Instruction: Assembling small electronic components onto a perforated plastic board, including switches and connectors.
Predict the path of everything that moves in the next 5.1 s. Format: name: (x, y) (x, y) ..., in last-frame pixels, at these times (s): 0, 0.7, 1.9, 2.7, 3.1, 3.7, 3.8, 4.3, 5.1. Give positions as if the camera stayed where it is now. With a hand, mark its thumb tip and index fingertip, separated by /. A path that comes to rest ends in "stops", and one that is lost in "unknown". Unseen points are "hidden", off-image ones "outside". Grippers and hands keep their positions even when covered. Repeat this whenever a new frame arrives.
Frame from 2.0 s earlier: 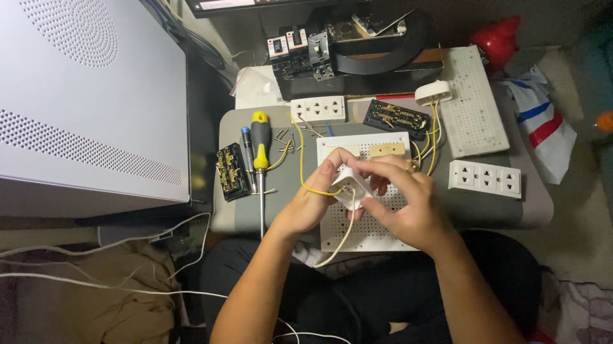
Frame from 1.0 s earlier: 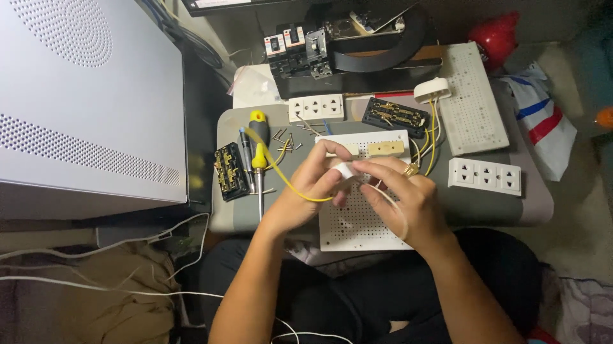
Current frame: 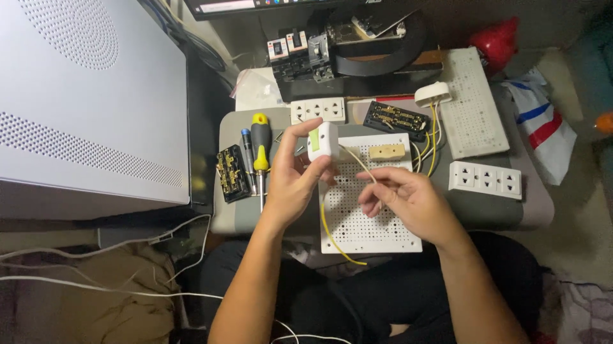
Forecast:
white switch with green rocker and wires: (323, 141) (311, 143) (304, 147) (316, 157) (331, 172) (350, 174) (352, 174) (357, 177) (347, 171)
left hand: (329, 158)/(321, 126) (323, 160)/(308, 118) (313, 163)/(306, 131) (324, 173)/(319, 139) (334, 194)/(329, 152) (356, 196)/(346, 156) (359, 196)/(347, 155) (338, 209)/(313, 186) (318, 198)/(326, 186)
right hand: (372, 187)/(358, 178) (356, 186)/(357, 175) (344, 181)/(346, 178) (377, 156)/(367, 143) (387, 149)/(379, 141) (396, 145)/(389, 142) (395, 146)/(388, 142) (396, 146)/(388, 142) (343, 191)/(342, 168)

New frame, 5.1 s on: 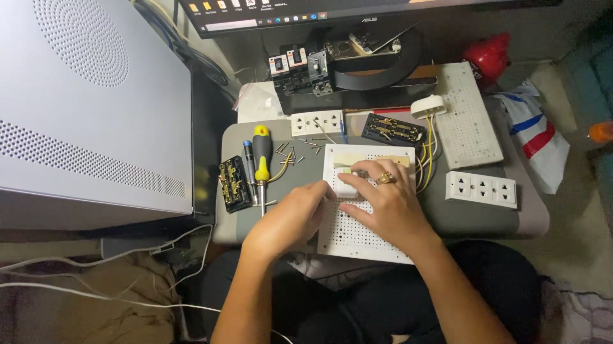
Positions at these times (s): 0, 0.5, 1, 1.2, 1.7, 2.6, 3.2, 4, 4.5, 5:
white switch with green rocker and wires: (347, 183) (351, 186) (353, 187) (357, 186) (354, 186) (357, 187) (359, 193) (360, 195) (367, 183) (371, 182)
left hand: (318, 209)/(326, 197) (326, 218)/(333, 204) (314, 220)/(316, 205) (312, 223)/(313, 204) (301, 193)/(302, 193) (331, 183)/(331, 174) (341, 170)/(344, 167) (342, 173)/(343, 174) (343, 182)/(342, 177) (339, 187)/(341, 181)
right hand: (343, 202)/(342, 179) (349, 207)/(349, 189) (350, 206)/(360, 201) (355, 204)/(364, 197) (358, 202)/(361, 187) (362, 205)/(359, 181) (359, 204)/(358, 179) (363, 205)/(356, 181) (368, 171)/(360, 154) (379, 167)/(362, 156)

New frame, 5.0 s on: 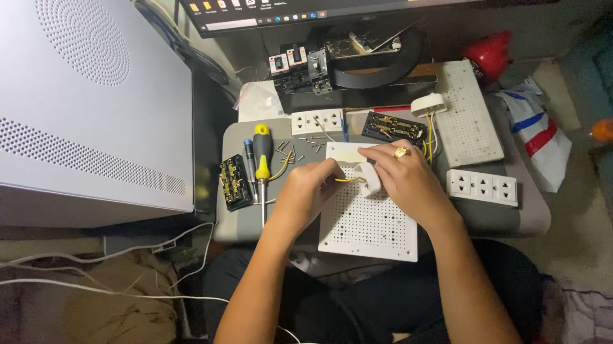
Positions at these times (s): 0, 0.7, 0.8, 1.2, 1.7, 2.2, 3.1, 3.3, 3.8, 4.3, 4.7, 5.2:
white switch with green rocker and wires: (370, 179) (378, 178) (388, 175) (388, 175) (397, 174) (397, 175) (373, 173) (373, 173) (353, 190) (352, 191) (353, 188) (351, 185)
white perforated board with beige connectors: (370, 201) (372, 201) (375, 201) (384, 197) (382, 197) (382, 199) (392, 197) (382, 203) (372, 208) (372, 207) (370, 206) (370, 200)
left hand: (339, 184)/(341, 178) (347, 189)/(345, 177) (354, 194)/(347, 168) (341, 175)/(343, 164) (365, 182)/(361, 164) (366, 184)/(363, 167) (317, 217)/(319, 199) (329, 189)/(335, 165) (345, 214)/(358, 187) (356, 217)/(350, 190) (351, 216)/(348, 189) (352, 213)/(351, 188)
right hand: (378, 165)/(362, 154) (388, 162)/(371, 152) (391, 162)/(375, 151) (408, 156)/(392, 142) (408, 155)/(393, 140) (410, 155)/(396, 141) (416, 159)/(412, 137) (398, 166)/(388, 147) (386, 172)/(369, 163) (382, 173)/(368, 163) (381, 173)/(367, 165) (391, 167)/(369, 166)

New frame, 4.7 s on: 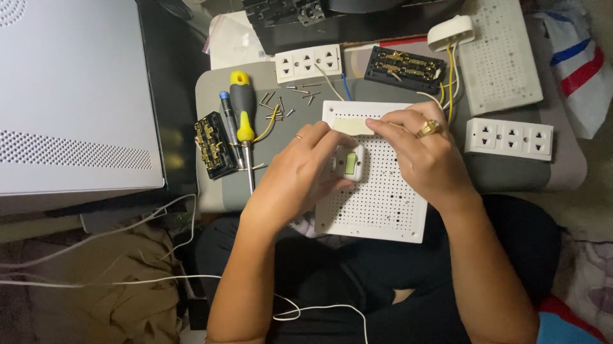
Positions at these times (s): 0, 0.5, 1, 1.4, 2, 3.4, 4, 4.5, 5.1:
white switch with green rocker and wires: (351, 162) (348, 158) (346, 153) (339, 156) (337, 159) (345, 161) stops
left hand: (351, 184)/(347, 152) (352, 180)/(349, 152) (354, 178)/(351, 143) (331, 169)/(345, 132) (260, 127)/(259, 112) (282, 106)/(284, 95) (292, 105)/(288, 108) (297, 110)/(290, 116) (322, 153)/(326, 155)
right hand: (387, 129)/(370, 120) (401, 121)/(373, 122) (350, 174)/(362, 134) (348, 177)/(353, 140) (349, 174)/(353, 139) (355, 175)/(354, 140) stops

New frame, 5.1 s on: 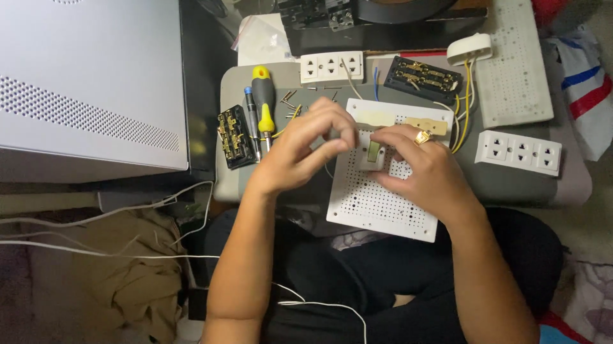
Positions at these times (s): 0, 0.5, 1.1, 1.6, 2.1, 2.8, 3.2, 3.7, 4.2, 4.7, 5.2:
small metal screw: hidden hidden hidden hidden hidden hidden hidden hidden (357, 165) (358, 177) hidden
left hand: (348, 144)/(350, 147) (354, 190)/(363, 197) (362, 201)/(370, 205) (361, 202)/(372, 207) (307, 107)/(309, 106) (325, 108)/(320, 110) (318, 110)/(311, 115) (351, 132)/(353, 124) (374, 175)/(366, 166) (375, 193)/(365, 177) (367, 165)/(361, 155)
right hand: (370, 175)/(373, 140) (373, 175)/(374, 141) (382, 168)/(372, 139) (383, 168)/(372, 139) (368, 174)/(371, 136) (368, 175)/(371, 137) (368, 176)/(371, 138) (368, 176)/(370, 139) (365, 177)/(371, 139) (367, 175)/(370, 138) (366, 180)/(370, 138)

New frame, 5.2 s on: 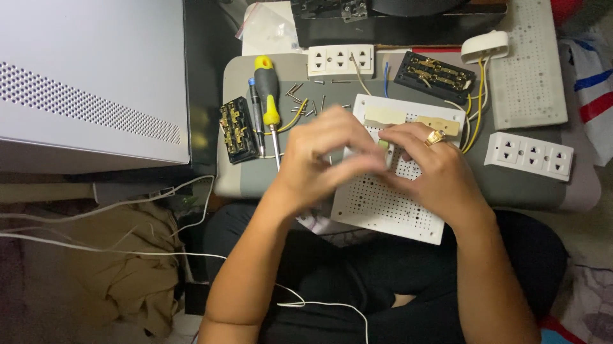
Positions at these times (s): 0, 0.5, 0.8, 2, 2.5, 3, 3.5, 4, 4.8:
yellow and gray screwdriver: (270, 109) (270, 109) (270, 109) (270, 109) (268, 90) (269, 93) (280, 108) stops
left hand: (383, 165)/(377, 155) (349, 121)/(344, 122) (341, 116)/(336, 116) (332, 96)/(330, 94) (332, 101)/(326, 96) (327, 95)/(320, 92) (371, 146)/(372, 149) (366, 147)/(369, 143) (366, 152)/(368, 150)
right hand: (375, 180)/(382, 136) (377, 175)/(382, 136) (378, 175)/(382, 136) (380, 171)/(381, 139) (379, 172)/(382, 138) (382, 171)/(381, 135) (384, 168)/(384, 134) (395, 169)/(384, 138) (393, 172)/(384, 137)

